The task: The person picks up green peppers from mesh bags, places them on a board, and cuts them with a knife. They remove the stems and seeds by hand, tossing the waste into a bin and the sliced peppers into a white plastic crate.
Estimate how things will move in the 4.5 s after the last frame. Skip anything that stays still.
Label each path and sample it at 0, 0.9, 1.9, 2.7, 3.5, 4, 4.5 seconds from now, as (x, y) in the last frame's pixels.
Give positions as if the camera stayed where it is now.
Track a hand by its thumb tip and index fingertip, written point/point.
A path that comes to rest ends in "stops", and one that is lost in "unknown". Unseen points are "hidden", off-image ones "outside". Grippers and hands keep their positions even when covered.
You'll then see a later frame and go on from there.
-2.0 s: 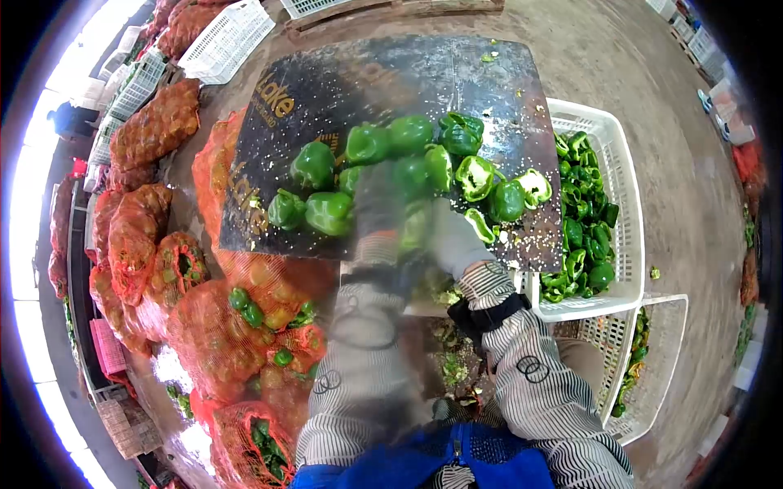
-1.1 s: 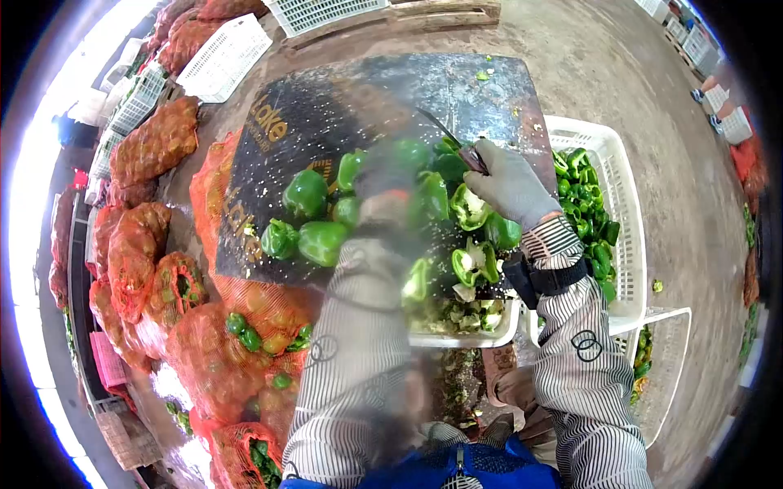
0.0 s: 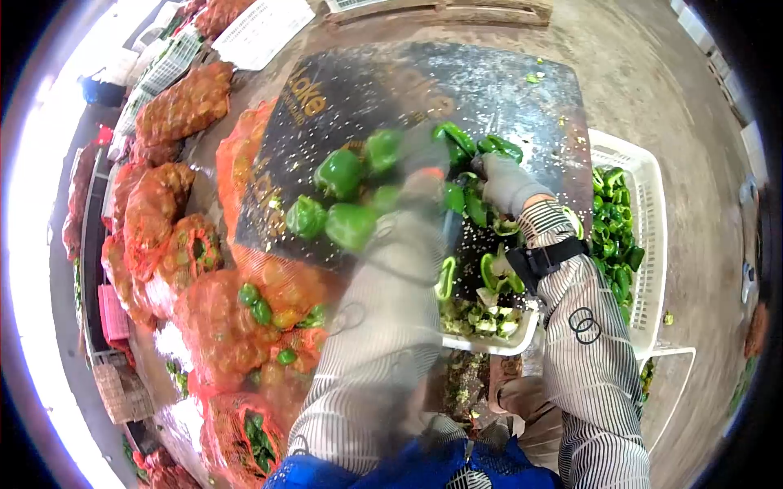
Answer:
knife with wooden handle: (477, 164) hidden hidden (427, 226) (465, 235) (436, 209) (412, 189)
large green bell pepper: (351, 226) (358, 225) (366, 217) (343, 217) (354, 222) stops
left hand: (441, 130)/(436, 118) (340, 211)/(324, 197) (343, 226)/(338, 211) (378, 216)/(366, 204) (403, 212)/(404, 190) (384, 151)/(376, 128) (372, 144)/(374, 132)
right hand: (480, 180)/(482, 162) (467, 254)/(479, 240) (396, 256)/(394, 244) (437, 241)/(442, 221) (476, 269)/(487, 244) (398, 180)/(410, 172) (414, 209)/(428, 200)

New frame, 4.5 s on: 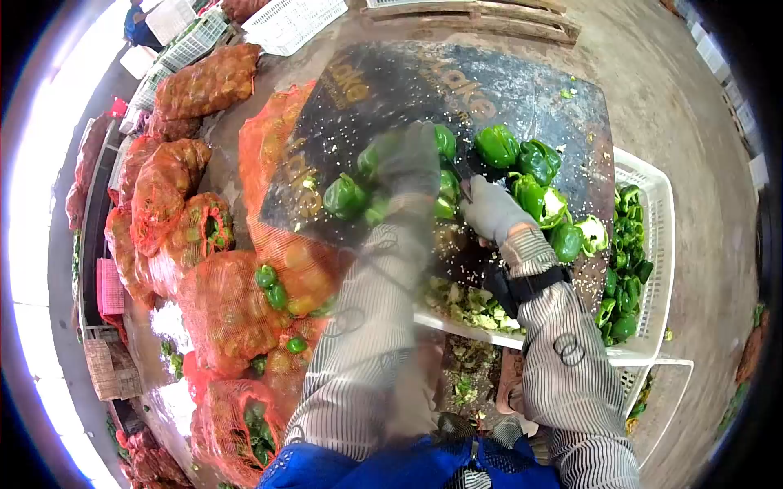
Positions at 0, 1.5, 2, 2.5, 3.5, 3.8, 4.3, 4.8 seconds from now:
knife with wooden handle: (464, 181) hidden hidden hidden hidden (626, 207) (574, 185) (584, 199)
small green bell pepper: (345, 197) hidden (350, 206) (353, 207) (361, 193) stops
green pepper half: (534, 266) (534, 266) (534, 266) (534, 266) (534, 266) (534, 266) (542, 251) (528, 242)
left hand: (425, 134)/(427, 123) (375, 140)/(360, 142) (332, 182)/(329, 177) (335, 198)/(330, 189) (356, 186)/(345, 174) (383, 218)/(365, 196) (547, 268)/(540, 231) (485, 300)/(471, 267)
right hand: (466, 200)/(476, 193) (403, 210)/(415, 198) (369, 246)/(385, 232) (367, 256)/(380, 248) (441, 315)/(442, 296) (625, 231)/(628, 218) (599, 228)/(596, 218) (497, 309)/(505, 308)

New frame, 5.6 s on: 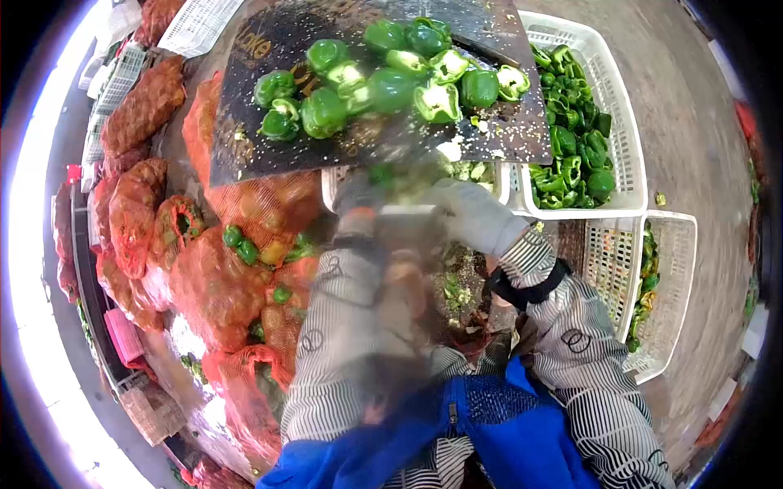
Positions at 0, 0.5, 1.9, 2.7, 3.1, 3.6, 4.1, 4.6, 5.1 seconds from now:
green pepper half: (382, 175) (402, 182) (405, 159) (350, 170) (417, 169) (570, 101) hidden hidden hidden
green pepper half: (437, 101) (437, 101) (437, 101) (437, 101) (437, 101) (437, 101) (451, 109) (450, 113) (406, 148)
left hand: (380, 179)/(362, 171) (402, 193)/(394, 174) (429, 164)/(407, 129) (291, 162)/(336, 121) (391, 141)/(417, 131) (471, 106)/(463, 95) (464, 128)/(464, 111) (444, 121)/(448, 105) (427, 150)/(420, 144)
right hand: (442, 210)/(431, 201) (474, 194)/(474, 184) (409, 210)/(398, 176) (428, 183)/(418, 148) (428, 185)/(416, 160) (579, 113)/(588, 90) (524, 122)/(522, 104) (483, 137)/(479, 90) (431, 179)/(425, 123)

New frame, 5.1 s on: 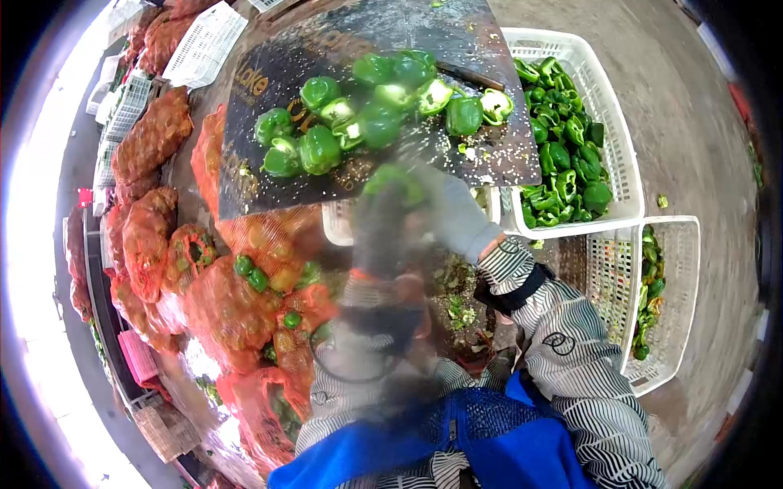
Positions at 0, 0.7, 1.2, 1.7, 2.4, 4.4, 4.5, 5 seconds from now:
green pepper half: (394, 183) (427, 152) (415, 161) (439, 149) (412, 165) hidden hidden hidden
green pepper half: (495, 106) (495, 106) (495, 106) (495, 106) (495, 106) (423, 166) (424, 168) (494, 133)
left hand: (410, 187)/(405, 181) (417, 214)/(408, 202) (421, 171)/(409, 156) (431, 165)/(423, 158) (440, 186)/(434, 175) (425, 181)/(427, 161) (434, 178)/(439, 157) (416, 211)/(389, 179)
right hand: (415, 214)/(406, 161) (446, 168)/(439, 139) (443, 185)/(438, 162) (467, 172)/(459, 129) (454, 196)/(439, 136) (448, 186)/(445, 135) (449, 187)/(444, 136) (522, 142)/(520, 111)

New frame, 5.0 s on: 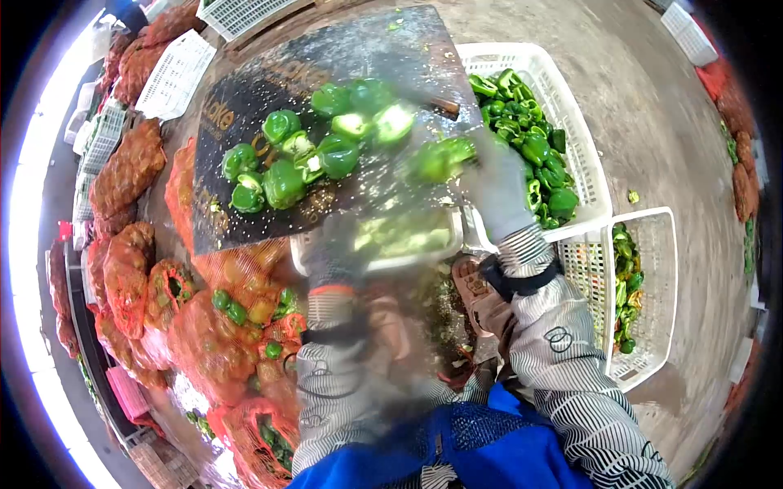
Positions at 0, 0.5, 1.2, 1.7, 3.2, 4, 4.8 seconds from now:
green pepper half: (448, 155) (401, 160) (509, 127) hidden hidden hidden hidden
green pepper half: (427, 148) (427, 148) (427, 148) (403, 178) (336, 280) (347, 275) hidden
left hand: (376, 240)/(348, 211) (397, 195)/(396, 174) (393, 237)/(386, 227) (388, 200)/(386, 186) (344, 244)/(342, 202) (323, 238)/(336, 221) (414, 139)/(399, 123)
right hand: (472, 163)/(468, 132) (423, 179)/(422, 153) (523, 140)/(530, 116) (422, 193)/(426, 169) (358, 269)/(345, 255) (359, 240)/(352, 222) (525, 148)/(526, 124)

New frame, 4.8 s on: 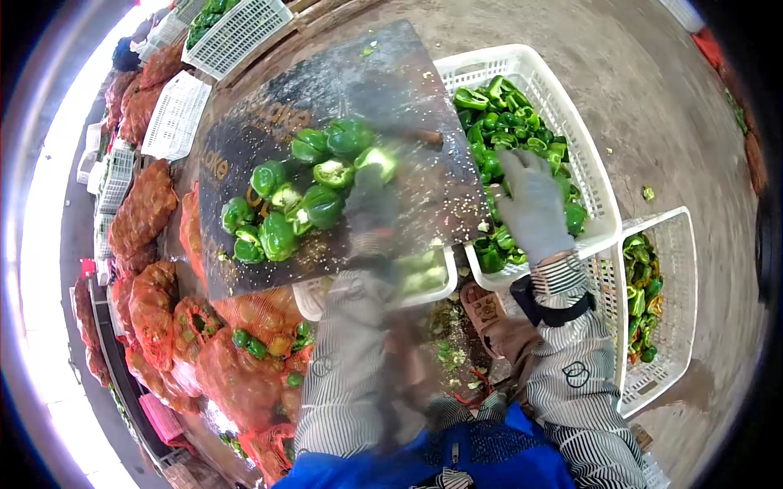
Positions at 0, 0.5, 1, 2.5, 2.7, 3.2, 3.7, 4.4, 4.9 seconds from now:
dark green bell pepper: (322, 205) (322, 205) (322, 205) (322, 205) (322, 205) (359, 230) (362, 249) (296, 283) (324, 298)
green pepper half: (376, 163) (385, 218) (342, 262) hidden hidden hidden hidden hidden hidden
left hand: (393, 184)/(376, 167) (392, 263)/(384, 248) (340, 279)/(336, 256) (377, 287)/(362, 275) (350, 257)/(329, 240) (377, 247)/(345, 206) (370, 262)/(324, 234) (268, 281)/(297, 260) (325, 311)/(313, 265)
right hand: (507, 187)/(506, 158) (404, 251)/(400, 198) (372, 296)/(359, 253) (501, 106)/(514, 76) (476, 108)/(477, 90) (393, 238)/(394, 197) (359, 235)/(352, 218) (320, 310)/(291, 282) (336, 331)/(332, 306)

